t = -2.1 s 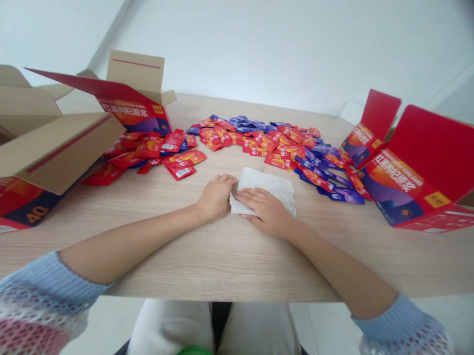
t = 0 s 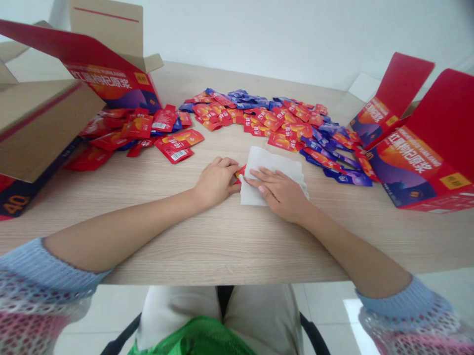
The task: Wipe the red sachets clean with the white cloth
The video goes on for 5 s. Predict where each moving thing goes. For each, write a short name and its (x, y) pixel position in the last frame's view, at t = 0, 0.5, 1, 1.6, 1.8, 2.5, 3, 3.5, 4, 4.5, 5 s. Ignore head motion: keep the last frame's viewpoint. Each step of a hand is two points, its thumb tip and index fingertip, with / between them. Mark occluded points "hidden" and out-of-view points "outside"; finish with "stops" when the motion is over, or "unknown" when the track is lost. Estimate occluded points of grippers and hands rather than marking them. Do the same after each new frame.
white cloth: (273, 175) (295, 163) (272, 172) (285, 161) (269, 168) (280, 161) (290, 159) (288, 155) (286, 149) (286, 162) (272, 162)
red sachet: (241, 175) (253, 173) (252, 174) (251, 175) (243, 177) (248, 172) (252, 167) (255, 163) (241, 151) (254, 179) (243, 177)
right hand: (260, 190)/(245, 180) (280, 168)/(277, 160) (255, 192)/(243, 176) (272, 171)/(264, 161) (267, 183)/(255, 171) (271, 177)/(264, 165) (282, 173)/(276, 163) (283, 170)/(278, 160) (294, 156)/(291, 146) (275, 167)/(270, 151) (279, 174)/(274, 152)

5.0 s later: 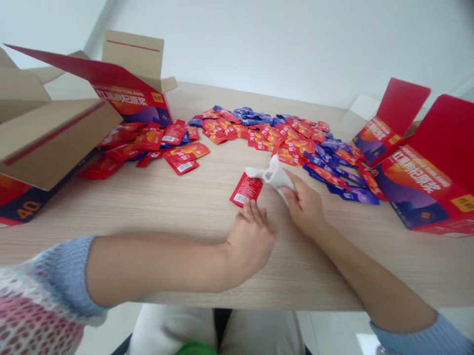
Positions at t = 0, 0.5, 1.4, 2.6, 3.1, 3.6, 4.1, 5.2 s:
white cloth: (276, 177) (277, 179) (267, 181) (257, 185) (276, 172) (262, 179) (278, 169) (278, 160)
red sachet: (247, 189) (242, 191) (234, 186) hidden (250, 191) (242, 204) (251, 193) (250, 193)
left hand: (265, 230)/(263, 213) (267, 224)/(259, 218) (244, 208)/(240, 204) (245, 220)/(248, 215) (247, 219)/(244, 217) (245, 223)/(244, 213) stops
right hand: (282, 188)/(277, 166) (262, 193)/(256, 178) (249, 202)/(238, 183) (248, 205)/(241, 187) (266, 182)/(263, 167) (252, 202)/(243, 182) (269, 179)/(268, 167) (280, 171)/(283, 160)

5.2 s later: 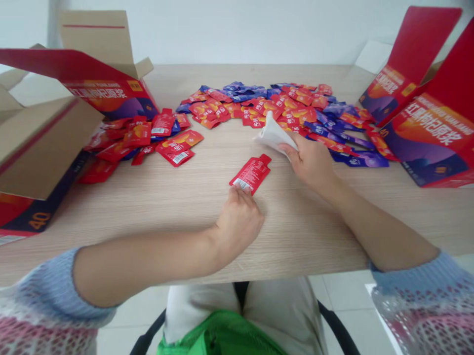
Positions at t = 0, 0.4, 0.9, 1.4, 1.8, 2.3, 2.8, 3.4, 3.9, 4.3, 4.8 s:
white cloth: (276, 136) (249, 173) (274, 151) (261, 169) (282, 156) (267, 149) (267, 165) (283, 145) (265, 165) (286, 148) (262, 165)
red sachet: (250, 175) (250, 176) (249, 177) (250, 180) (250, 181) (251, 176) (245, 190) (251, 176) (239, 188) (250, 175) (251, 176)
right hand: (280, 147)/(282, 135) (254, 195)/(242, 178) (272, 163)/(265, 152) (251, 194)/(237, 176) (265, 171)/(258, 157) (272, 159)/(264, 143) (258, 184)/(242, 171) (281, 150)/(276, 144) (256, 187)/(245, 171) (278, 155)/(272, 147) (255, 191)/(249, 167)

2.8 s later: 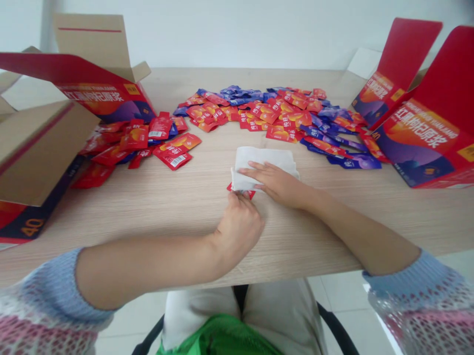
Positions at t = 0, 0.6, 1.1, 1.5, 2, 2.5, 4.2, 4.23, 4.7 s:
white cloth: (264, 168) (279, 148) (262, 168) (282, 151) (259, 168) (280, 150) (247, 175) (247, 175) (258, 159)
red sachet: (243, 192) (249, 178) (237, 191) (247, 178) (248, 178) (250, 178) hidden hidden (246, 180)
left hand: (246, 211)/(242, 202) (247, 211)/(243, 204) (246, 211)/(243, 202) (244, 209)/(242, 203) (243, 211)/(243, 209) (236, 182)/(231, 178) (242, 177)/(250, 175) (242, 178)/(250, 175) (241, 179)/(253, 171)
right hand: (255, 186)/(239, 173) (277, 153)/(272, 147) (253, 189)/(242, 174) (275, 158)/(269, 150) (253, 194)/(246, 170) (279, 161)/(268, 152) (258, 189)/(237, 183) (257, 187)/(237, 180) (266, 176)/(255, 163)

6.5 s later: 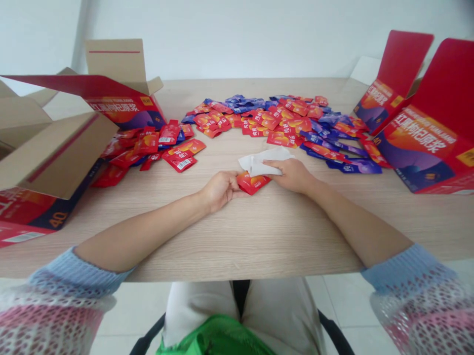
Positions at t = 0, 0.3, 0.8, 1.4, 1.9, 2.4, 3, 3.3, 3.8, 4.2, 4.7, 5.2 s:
white cloth: (265, 162) (249, 178) (255, 183) (273, 168) (273, 170) (270, 168) (272, 169) (270, 167) (268, 164) (283, 149) (252, 184) (269, 165)
red sachet: (253, 181) (253, 173) (253, 160) (243, 162) (178, 127) (182, 126) stops
red sachet: (255, 131) (255, 131) (255, 131) (255, 131) (255, 131) (255, 131) (255, 131) (256, 131) (247, 142) (242, 173) (237, 172) (237, 184)
left hand: (239, 189)/(255, 177) (237, 177)/(251, 171) (234, 177)/(254, 167) (243, 173)/(240, 166) (186, 145)/(175, 137) (216, 159)/(220, 155) (239, 141)/(238, 133) (250, 138)/(249, 130) (238, 149)/(234, 143) (236, 191)/(229, 180) (243, 210)/(247, 206) (256, 226)/(247, 208)
right hand: (269, 175)/(261, 165) (260, 195)/(237, 184) (272, 194)/(251, 195) (278, 180)/(266, 178) (285, 180)/(267, 175) (281, 179)/(265, 175) (274, 183)/(257, 175) (273, 183)/(256, 175) (274, 178)/(260, 169) (289, 147)/(286, 144) (252, 203)/(235, 188) (271, 172)/(261, 161)

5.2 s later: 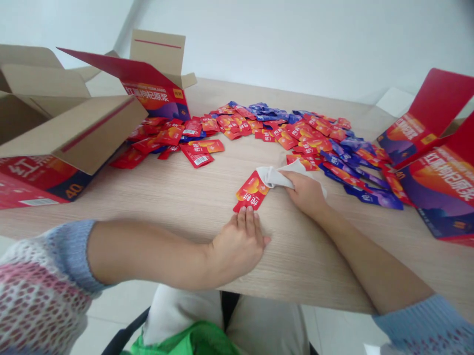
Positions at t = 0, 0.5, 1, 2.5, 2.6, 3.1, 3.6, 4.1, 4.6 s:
white cloth: (285, 177) (260, 196) (281, 171) (254, 185) (258, 182) (282, 169) (270, 181) (289, 174) (268, 181)
red sachet: (252, 191) (253, 179) (256, 190) hidden hidden (269, 189) (267, 191) (265, 192) (268, 201)
left hand: (264, 238)/(257, 217) (261, 234)/(256, 230) (259, 232)/(257, 218) (255, 209)/(260, 208) (256, 211)/(258, 212) (256, 212)/(255, 215) (257, 210)/(257, 212) stops
right hand: (286, 185)/(277, 172) (259, 217)/(243, 201) (293, 185)/(285, 167) (266, 207)/(252, 190) (271, 202)/(257, 185) (294, 182)/(289, 160) (292, 204)/(258, 190) (307, 191)/(278, 175) (289, 200)/(265, 172)

